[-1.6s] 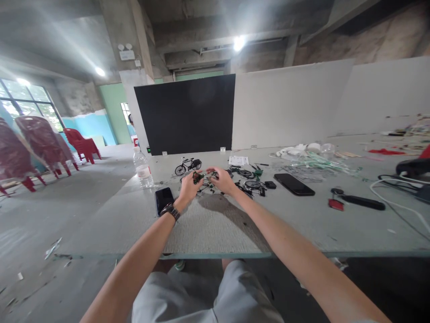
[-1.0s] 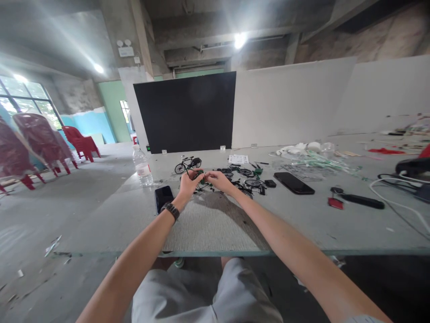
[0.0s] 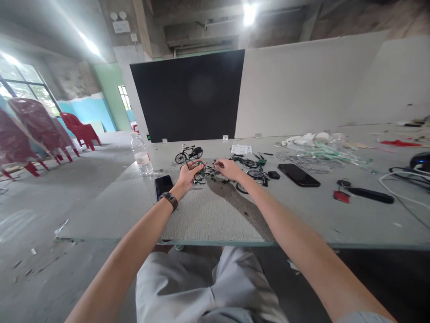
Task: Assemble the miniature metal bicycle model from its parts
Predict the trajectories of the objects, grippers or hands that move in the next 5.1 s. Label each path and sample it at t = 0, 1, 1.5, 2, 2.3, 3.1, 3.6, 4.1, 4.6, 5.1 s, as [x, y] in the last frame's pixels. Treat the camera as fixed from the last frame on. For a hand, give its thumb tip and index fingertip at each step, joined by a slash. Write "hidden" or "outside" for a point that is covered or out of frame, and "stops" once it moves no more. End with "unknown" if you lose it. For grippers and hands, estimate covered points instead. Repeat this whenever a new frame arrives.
left hand: [205, 165]/[204, 161] [195, 161]/[190, 158] [196, 162]/[192, 160] [201, 163]/[197, 162] [203, 165]/[199, 163] [208, 167]/[203, 164] [207, 165]/[205, 166] [206, 166]/[203, 166] [201, 163]/[197, 164] [203, 165]/[198, 166]
right hand: [214, 165]/[214, 168] [226, 161]/[223, 162] [238, 166]/[236, 166] [228, 168]/[226, 167] [229, 170]/[227, 169] [218, 158]/[216, 158] [214, 162]/[213, 163] [217, 173]/[215, 178] [210, 189]/[207, 191] [248, 161]/[247, 158]

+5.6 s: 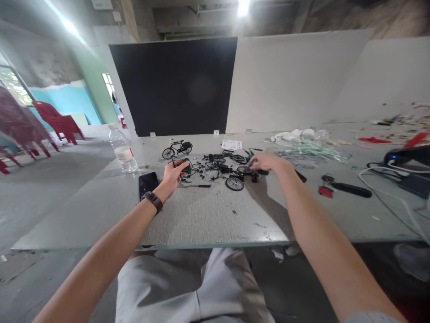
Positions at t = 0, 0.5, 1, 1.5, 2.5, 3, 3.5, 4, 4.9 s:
black spoked miniature wheel: hidden hidden hidden hidden hidden [222, 161] [218, 148] [205, 202] [205, 202]
right hand: [250, 168]/[249, 166] [243, 159]/[240, 155] [231, 160]/[223, 158] [233, 164]/[219, 161] [230, 163]/[219, 159] [233, 165]/[224, 162] [225, 158]/[216, 151] [216, 222]/[202, 214] [210, 167]/[204, 166]

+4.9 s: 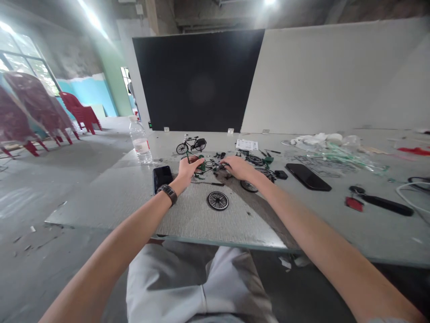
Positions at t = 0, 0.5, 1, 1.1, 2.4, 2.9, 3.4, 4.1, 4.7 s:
green miniature bicycle frame: [200, 165] [199, 166] [200, 166] [200, 166] [200, 166] [201, 166] [189, 160] [194, 164] [195, 164]
left hand: [205, 159]/[202, 161] [205, 159]/[201, 161] [204, 160]/[201, 161] [204, 160]/[201, 161] [205, 160]/[202, 161] [205, 160]/[202, 161] [192, 152]/[189, 153] [197, 156]/[194, 158] [199, 156]/[195, 158]
right hand: [224, 167]/[218, 165] [239, 169]/[232, 167] [241, 170]/[236, 171] [241, 170]/[237, 172] [234, 169]/[227, 168] [230, 172]/[214, 168] [229, 168]/[220, 164] [253, 176]/[251, 172] [243, 169]/[242, 168]

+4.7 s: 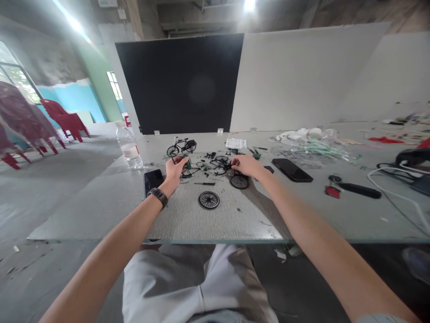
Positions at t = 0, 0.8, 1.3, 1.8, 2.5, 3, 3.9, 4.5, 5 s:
miniature wheel with silver spokes: [239, 181] [235, 177] [234, 174] [232, 174] hidden hidden [232, 175] stops
right hand: [233, 167]/[232, 166] [226, 168]/[228, 170] [228, 166]/[230, 167] [224, 164]/[226, 165] [214, 166]/[215, 165] [215, 166]/[216, 167] [237, 158]/[232, 156] [242, 157]/[237, 156] [247, 156]/[242, 155]

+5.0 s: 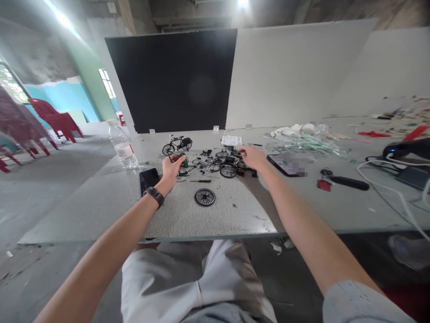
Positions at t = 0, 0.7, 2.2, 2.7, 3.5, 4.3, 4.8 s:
right hand: [242, 153]/[237, 152] [250, 160]/[242, 157] [252, 152]/[251, 155] [245, 158]/[243, 158] [236, 156]/[234, 155] [207, 171]/[205, 166] [206, 171]/[205, 169]

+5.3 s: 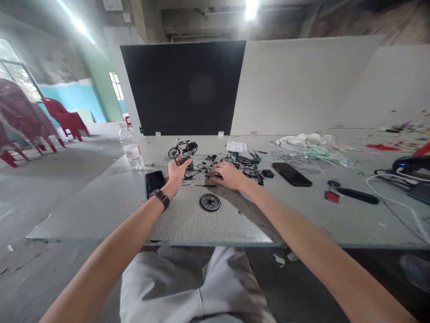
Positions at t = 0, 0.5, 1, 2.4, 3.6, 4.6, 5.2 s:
slim black bicycle part: [217, 176] [215, 177] [213, 178] hidden hidden [222, 202] [220, 203]
right hand: [209, 178]/[210, 176] [209, 180]/[211, 179] [205, 182]/[207, 179] [195, 166]/[197, 166] [211, 199]/[209, 201] [213, 202]/[207, 203] [210, 210]/[207, 203]

